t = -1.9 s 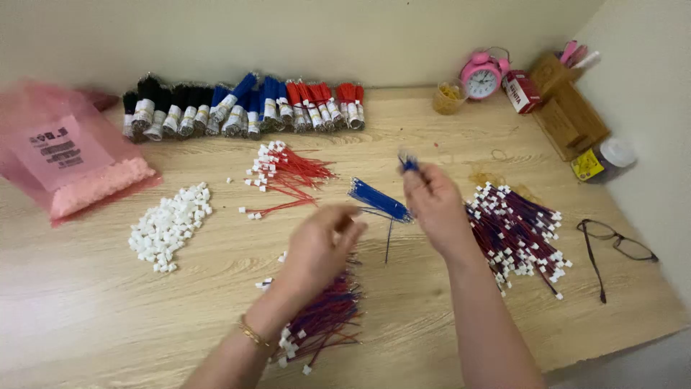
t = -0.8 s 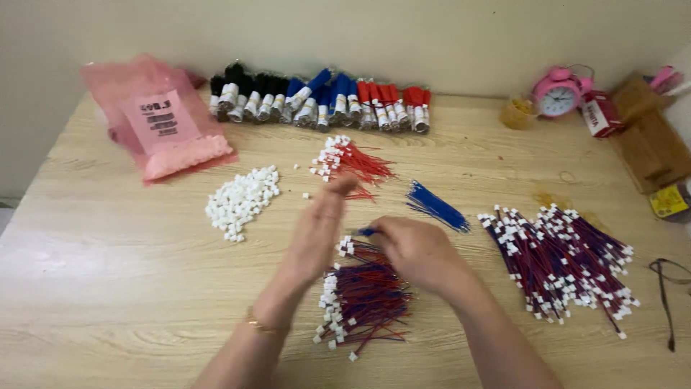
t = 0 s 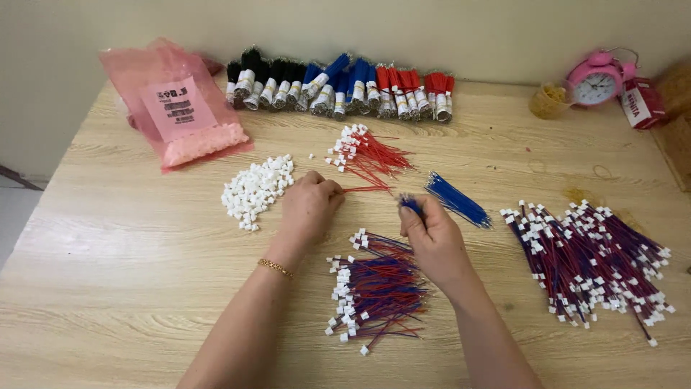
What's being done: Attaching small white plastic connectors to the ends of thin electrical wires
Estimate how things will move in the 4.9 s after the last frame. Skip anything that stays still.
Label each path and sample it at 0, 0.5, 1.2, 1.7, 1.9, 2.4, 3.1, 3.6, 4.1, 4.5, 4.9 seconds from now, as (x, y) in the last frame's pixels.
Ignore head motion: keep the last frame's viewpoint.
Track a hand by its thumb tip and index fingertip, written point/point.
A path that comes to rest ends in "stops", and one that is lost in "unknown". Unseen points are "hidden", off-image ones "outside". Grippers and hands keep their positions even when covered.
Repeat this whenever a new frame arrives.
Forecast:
bunch of blue wires: (411, 206) (397, 214) (400, 225) (397, 224) (403, 219) (404, 223) (403, 224) stops
red wire with white connector: (358, 189) (371, 204) (380, 219) (379, 222) (382, 221) (375, 223) (379, 225) (381, 226) (379, 224) (380, 226) (381, 231)
left hand: (343, 198)/(339, 193) (363, 211)/(363, 205) (377, 221)/(378, 219) (377, 221)/(379, 220) (375, 221)/(380, 223) (368, 223)/(373, 212) (368, 223)/(375, 215) (370, 224)/(377, 216) (371, 224)/(377, 216) (372, 222)/(377, 214) (377, 225)/(382, 218)
right hand: (406, 208)/(402, 211) (391, 217)/(387, 225) (391, 226)/(388, 231) (395, 227)/(389, 235) (397, 221)/(391, 226) (387, 227)/(390, 225) (389, 229)/(392, 228) (387, 231)/(394, 229) (387, 232)/(392, 228) (391, 228)/(391, 229) (384, 227)/(392, 231)

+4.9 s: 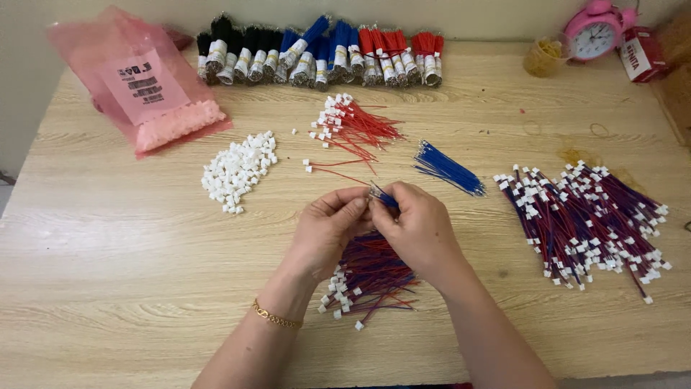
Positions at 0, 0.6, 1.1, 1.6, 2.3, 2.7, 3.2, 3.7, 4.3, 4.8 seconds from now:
bunch of blue wires: (385, 199) (432, 163) (383, 192) (394, 198) (391, 199) (388, 201) (386, 201) (393, 194) (396, 185) (389, 196)
red wire with white connector: (367, 205) (377, 216) (377, 216) hidden hidden hidden hidden hidden hidden hidden
red wire with white connector: (339, 175) (340, 175) (345, 178) (365, 202) (365, 202) (363, 203) (365, 203) (376, 213) (376, 213) hidden
red wire with white connector: (339, 163) (339, 163) (339, 163) (339, 163) (339, 163) (339, 163) (339, 163) (339, 163) (345, 171) (369, 196)
left hand: (363, 200)/(369, 192) (321, 187)/(328, 174) (326, 183)/(327, 180) (356, 200)/(359, 197) (352, 192)/(366, 197) (351, 192)/(366, 197) (353, 194)/(366, 197) (355, 196)/(354, 190) (322, 173)/(318, 166) (364, 195)/(366, 190)
right hand: (370, 202)/(379, 205) (427, 167)/(415, 169) (374, 192)/(372, 198) (370, 205)/(373, 199) (369, 204)/(372, 205) (373, 208)/(376, 213) (373, 203)/(381, 213) (386, 201)/(389, 212) (390, 187)/(388, 192) (378, 198)/(375, 201)

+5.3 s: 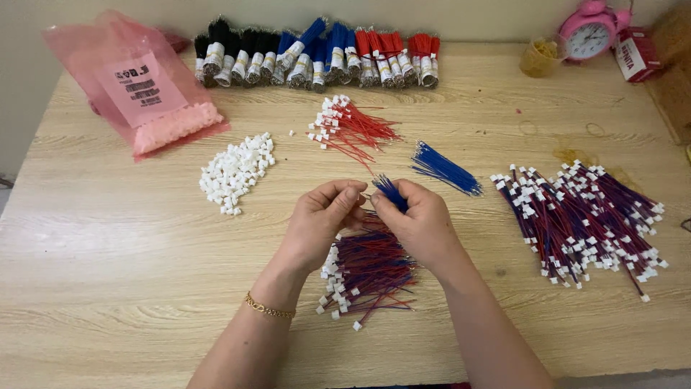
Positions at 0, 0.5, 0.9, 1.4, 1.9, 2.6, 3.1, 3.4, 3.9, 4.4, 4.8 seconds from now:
bunch of blue wires: (391, 193) (386, 195) (383, 195) (384, 197) (416, 162) (382, 177) (371, 185) (376, 191) (390, 191) stops
red wire with white connector: hidden hidden hidden hidden (344, 147) (343, 145) (338, 180) (362, 190) (364, 194) stops
left hand: (354, 188)/(364, 189) (348, 188)/(361, 189) (351, 192)/(362, 191) (367, 197)/(371, 193) (310, 138)/(312, 124) (317, 144)/(317, 137) (332, 176)/(340, 168) (360, 192)/(360, 187) (351, 191)/(356, 183) (354, 197)/(357, 183) (356, 198)/(358, 185)
right hand: (375, 198)/(374, 200) (373, 197)/(373, 200) (370, 201)/(378, 206) (374, 201)/(384, 211) (410, 168)/(403, 178) (378, 181)/(375, 192) (368, 184)/(365, 194) (371, 194)/(369, 203) (373, 196)/(377, 195) (371, 200)/(375, 200) (372, 198)/(381, 200)

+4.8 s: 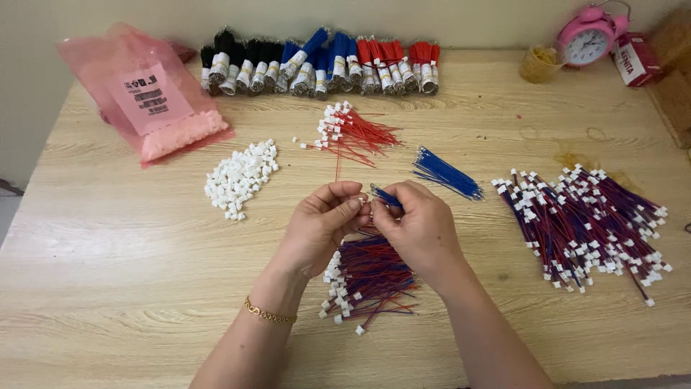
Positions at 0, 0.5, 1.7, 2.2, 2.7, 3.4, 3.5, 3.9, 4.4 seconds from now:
bunch of blue wires: (387, 197) (383, 202) (405, 176) (395, 180) (386, 193) (392, 194) stops
red wire with white connector: (366, 201) (367, 208) (377, 216) (377, 216) hidden hidden hidden hidden hidden
red wire with white connector: (330, 148) (330, 148) (330, 148) (330, 146) (363, 196) (371, 200) stops
left hand: (357, 202)/(359, 190) (366, 208)/(366, 199) (319, 163)/(316, 160) (307, 150)/(306, 145) (352, 188)/(359, 182) (367, 198)/(370, 198) (366, 197)/(369, 198) (357, 198)/(366, 194) (357, 194)/(367, 197)
right hand: (373, 203)/(381, 204) (371, 205)/(378, 208) (400, 182)/(393, 184) (394, 187)/(388, 192) (380, 196)/(377, 199) (377, 199)/(376, 199) (377, 200)/(377, 200) (379, 204)/(380, 204) (374, 208)/(378, 209)

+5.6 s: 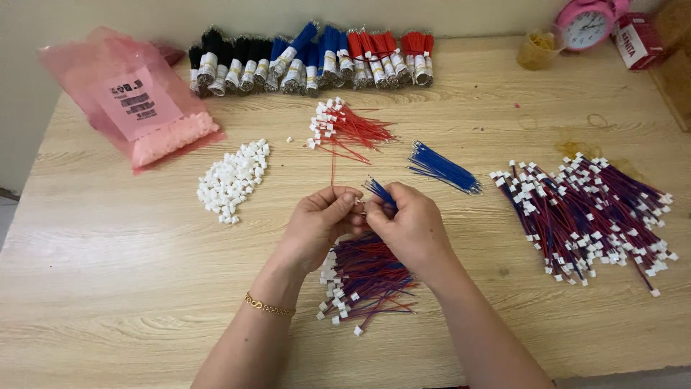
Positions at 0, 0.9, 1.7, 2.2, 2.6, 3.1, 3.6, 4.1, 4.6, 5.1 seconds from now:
bunch of blue wires: (382, 193) (390, 175) (398, 180) (389, 192) (389, 195) (387, 197) (388, 196) (388, 196) (384, 198) (409, 166)
red wire with white connector: hidden (343, 154) (339, 154) (349, 178) (363, 200) (359, 196) (361, 200) (363, 199) (365, 202) (369, 202)
left hand: (351, 195)/(360, 199) (355, 195)/(359, 197) (316, 155)/(316, 148) (334, 187)/(338, 180) (356, 200)/(357, 197) (350, 198)/(349, 182) (353, 203)/(350, 185) (354, 201)/(349, 185) (362, 204)/(358, 193) (317, 158)/(317, 145)
right hand: (370, 206)/(376, 206) (388, 183)/(381, 193) (380, 182)/(382, 180) (369, 195)/(372, 195) (369, 198)/(370, 198) (369, 201)/(373, 202) (369, 204)/(374, 202) (372, 202)/(378, 201) (371, 206)/(375, 203) (398, 170)/(387, 178)

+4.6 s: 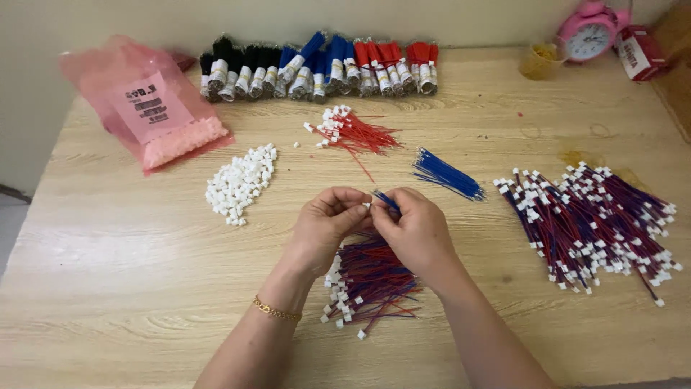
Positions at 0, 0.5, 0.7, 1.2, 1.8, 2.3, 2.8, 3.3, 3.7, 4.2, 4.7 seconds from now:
bunch of blue wires: (388, 202) (413, 171) (404, 170) (382, 182) (397, 202) (396, 200) (394, 202) (393, 199) (394, 198) (392, 199) (398, 186)
red wire with white connector: hidden (351, 145) (349, 146) (346, 150) (373, 203) (363, 195) (371, 203) (369, 203) (373, 203) stops
left hand: (366, 208)/(363, 197) (323, 163)/(322, 150) (324, 148)/(321, 146) (327, 162)/(327, 154) (367, 199)/(368, 196) (356, 196)/(357, 184) (364, 205)/(369, 194) (359, 204)/(366, 192) (365, 206)/(370, 196) (373, 206)/(378, 196) (333, 174)/(325, 164)
right hand: (375, 210)/(379, 207) (402, 175)/(391, 183) (404, 172)/(395, 180) (383, 184)/(378, 193) (379, 201)/(378, 203) (379, 204)/(381, 204) (382, 205)/(387, 202) (379, 208)/(384, 210) (382, 208)/(391, 211) (377, 208)/(384, 212) (390, 188)/(386, 203)

